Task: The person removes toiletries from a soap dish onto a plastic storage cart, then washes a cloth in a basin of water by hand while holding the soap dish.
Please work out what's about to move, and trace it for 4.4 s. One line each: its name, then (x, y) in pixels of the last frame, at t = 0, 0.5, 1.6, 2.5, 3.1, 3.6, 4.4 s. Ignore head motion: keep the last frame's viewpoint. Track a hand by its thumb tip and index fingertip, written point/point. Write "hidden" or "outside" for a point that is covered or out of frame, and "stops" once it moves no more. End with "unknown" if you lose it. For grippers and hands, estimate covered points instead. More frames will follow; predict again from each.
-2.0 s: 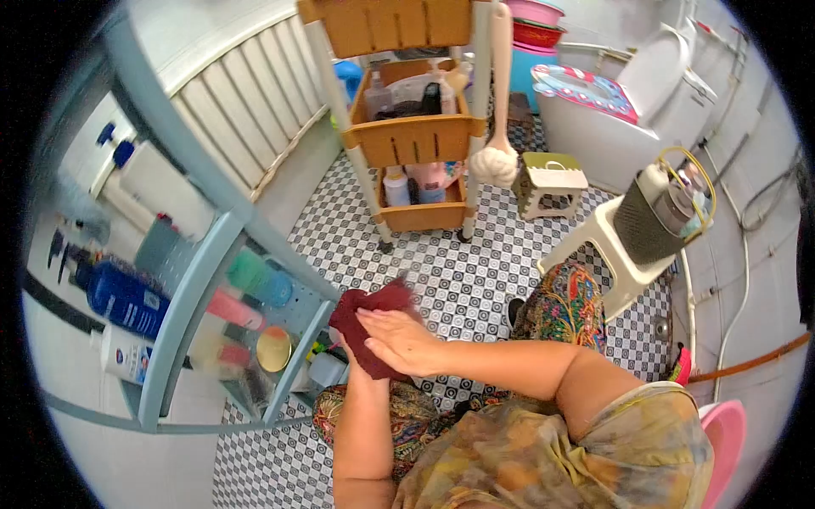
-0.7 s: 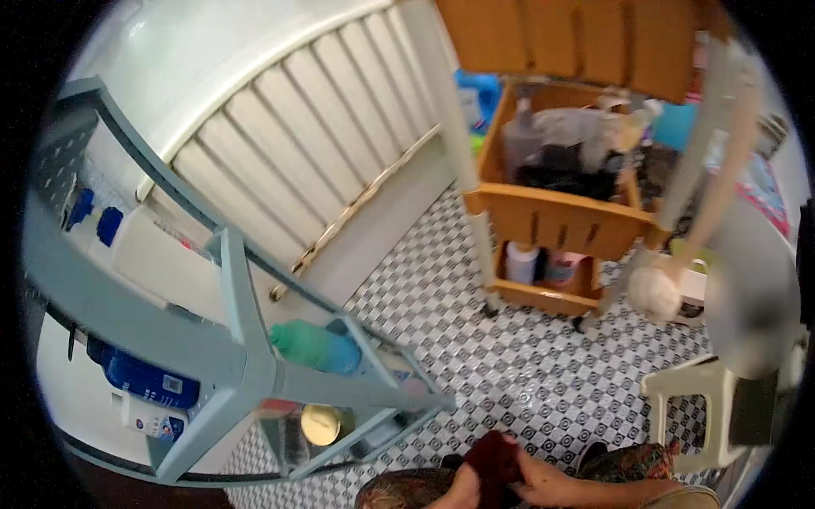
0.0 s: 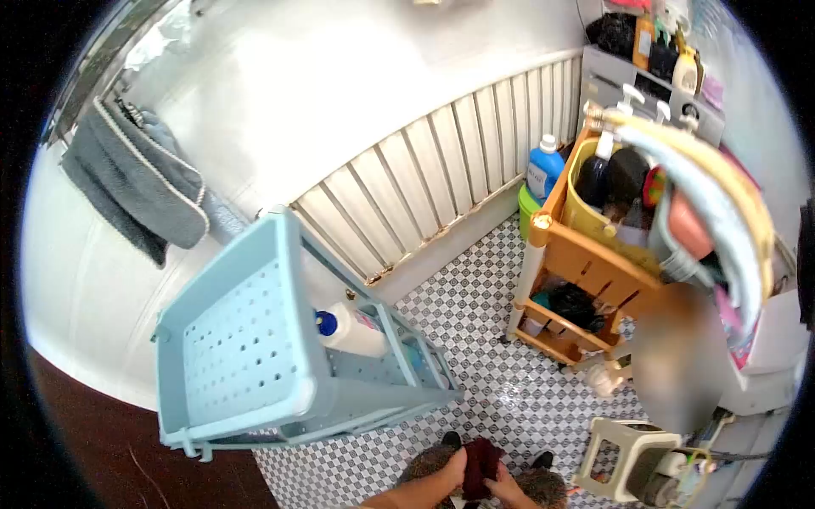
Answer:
maroon cloth: (479, 467) (525, 461) (540, 337) (595, 217) (588, 222) stops
left hand: (476, 446)/(490, 449) (526, 451)/(533, 441) (499, 305)/(529, 303) (582, 205)/(571, 180) (405, 456)/(401, 456) (207, 454)/(184, 446) (220, 448)/(199, 441)
right hand: (487, 477)/(495, 459) (539, 488)/(550, 474) (572, 370)/(597, 306) (673, 315)/(664, 273) (690, 122)/(664, 83) (620, 92)/(578, 56) (641, 93)/(612, 67)

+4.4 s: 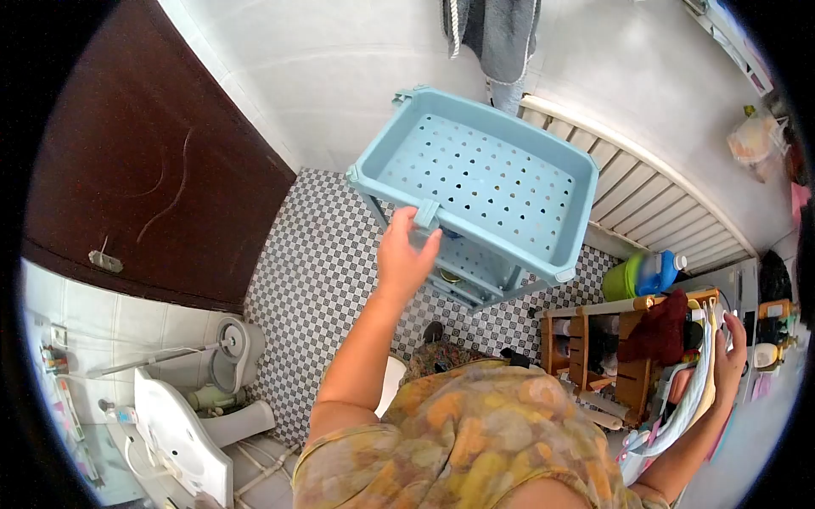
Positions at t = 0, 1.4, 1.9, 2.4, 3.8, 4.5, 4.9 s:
yellow hand towel: (709, 375) (709, 375) (709, 375) hidden (720, 413) (706, 450) (706, 483)
light blue hand towel: (681, 407) (681, 407) (681, 407) (681, 407) (686, 401) (697, 412) (704, 463)
left hand: (433, 233)/(417, 214) (382, 111)/(375, 100) (407, 93)/(405, 97) (406, 99)/(402, 105) (438, 194)/(439, 177) (440, 262)/(443, 243) (495, 246)/(498, 233)
right hand: (723, 334)/(729, 318) (722, 346)/(729, 330) (713, 357)/(720, 338) (703, 332)/(710, 313) (712, 411)/(723, 401) (733, 394)/(744, 384) (731, 472)/(741, 465)

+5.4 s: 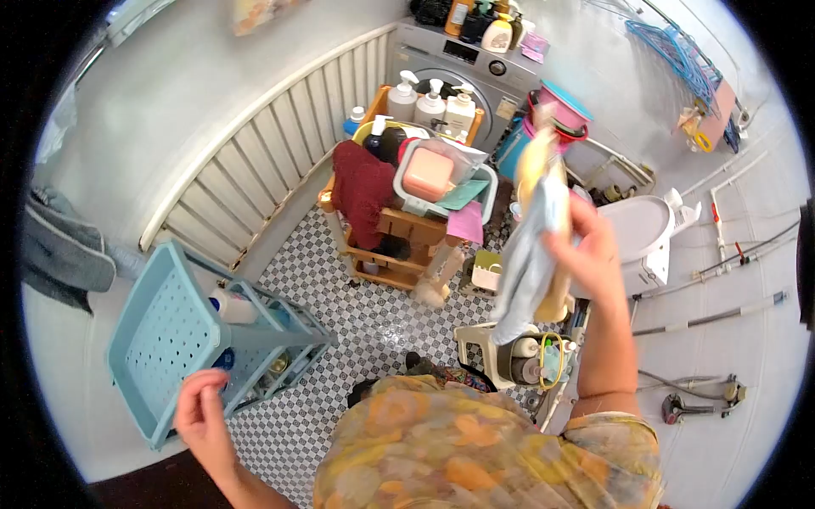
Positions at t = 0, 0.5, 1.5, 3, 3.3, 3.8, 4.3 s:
yellow hand towel: (541, 178) (310, 300) (249, 454) (218, 428) (226, 430) (224, 409) (226, 409)
light blue hand towel: (531, 261) (291, 352) (224, 461) (187, 426) (190, 422) (202, 407) (240, 446)
left hand: (204, 385)/(209, 376) (325, 338)/(295, 309) (232, 438)/(226, 434) (194, 407)/(195, 408) (199, 406)/(199, 405) (203, 390)/(205, 388) (204, 430)/(221, 419)
right hand: (547, 236)/(548, 206) (341, 344)/(326, 314) (210, 414)/(209, 414) (205, 398)/(203, 391) (207, 397)/(203, 391) (211, 391)/(209, 383) (247, 403)/(244, 402)

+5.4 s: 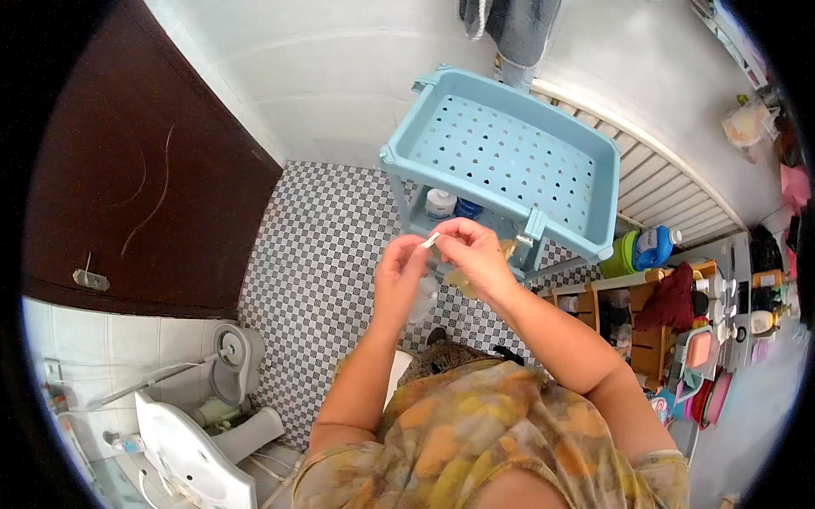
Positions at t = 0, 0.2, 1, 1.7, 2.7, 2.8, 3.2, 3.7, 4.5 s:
blue plastic storage cart: (503, 172) (503, 172) (503, 172) (503, 172) (510, 172) (510, 172) (499, 171) (509, 164) (493, 151)
light blue hand towel: (424, 293) (422, 284) (397, 247) (394, 235) (396, 217) stops
left hand: (421, 250)/(424, 244) (412, 241)/(411, 233) (361, 184)/(363, 183) (376, 177)/(381, 179) (378, 156)/(383, 155) (376, 156)/(375, 155) (395, 179)/(384, 155) (419, 177)/(405, 164) (396, 179)/(386, 164)
right hand: (438, 236)/(433, 232) (419, 226)/(420, 227) (378, 196)/(376, 189) (415, 243)/(405, 235) (555, 295)/(569, 271) (545, 289)/(563, 264) (534, 264)/(547, 260) (536, 260)/(546, 251) (547, 229)/(551, 215)

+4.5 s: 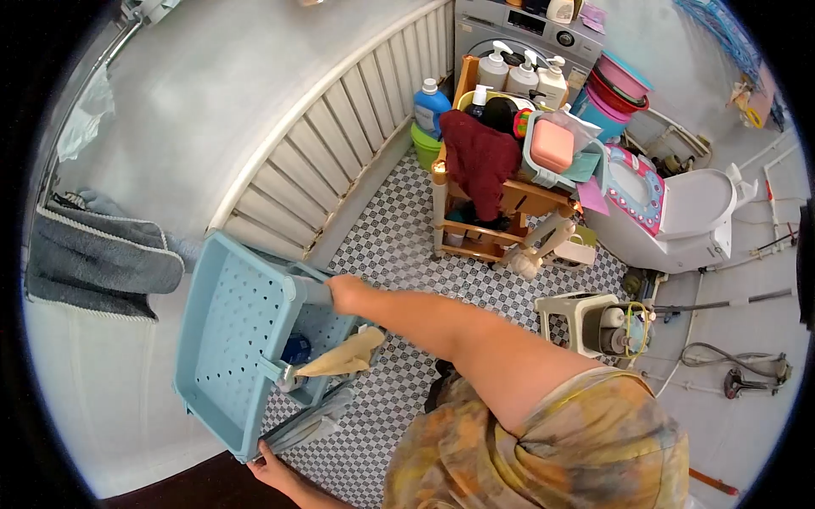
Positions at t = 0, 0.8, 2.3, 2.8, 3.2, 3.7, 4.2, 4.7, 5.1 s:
blue plastic storage cart: (251, 346) (258, 332) (278, 327) (269, 323) (251, 326) (246, 333) stops
left hand: (261, 443)/(249, 442) (268, 437)/(257, 439) (288, 424)/(272, 417) (274, 419)/(258, 416) (251, 420)/(243, 420) (254, 417)/(248, 415) (270, 412)/(260, 417) (349, 409)/(349, 412) (367, 388)/(367, 390)
right hand: (338, 308)/(327, 293) (345, 315)/(341, 289) (340, 310)/(337, 290) (335, 313)/(336, 299) (304, 322)/(307, 310) (297, 330)/(296, 305) (477, 248)/(474, 247) (606, 190)/(607, 186) (593, 176)/(589, 184)

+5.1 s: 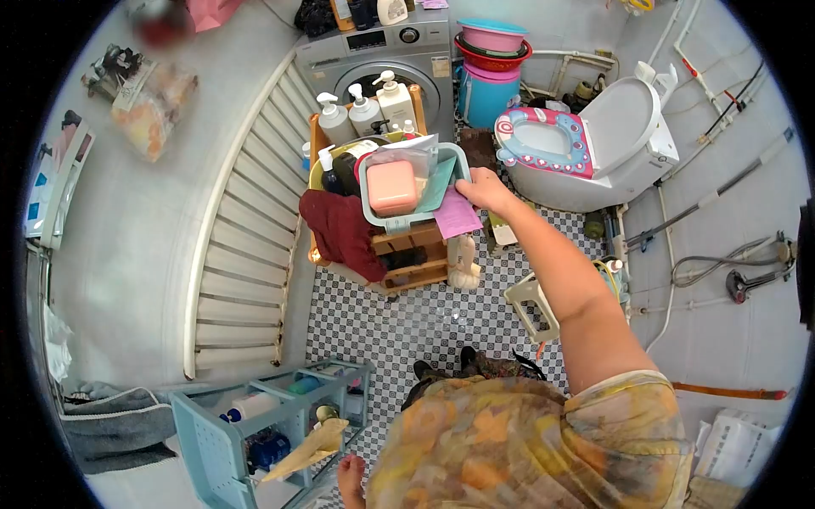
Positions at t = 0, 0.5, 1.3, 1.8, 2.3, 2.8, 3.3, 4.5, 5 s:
grey-green plastic soap basket: (414, 186) (421, 198) (389, 298) (303, 398) (245, 482) outside outside outside outside
pink soap box: (391, 187) (395, 200) (358, 294) (293, 382) (228, 478) outside outside outside outside
white printed sachets: (410, 153) (416, 162) (396, 262) (292, 371) (198, 471) (168, 454) (204, 448) outside outside
left hand: (353, 456)/(355, 456) (344, 413)/(340, 407) (377, 324)/(389, 302) (328, 399)/(327, 368) (254, 501)/(247, 475) outside outside outside outside
right hand: (458, 184)/(462, 192) (473, 195)/(480, 203) (445, 325)/(453, 308) (334, 372)/(296, 332) (215, 463)/(183, 458) (163, 453)/(144, 436) (201, 442)/(183, 431) outside outside

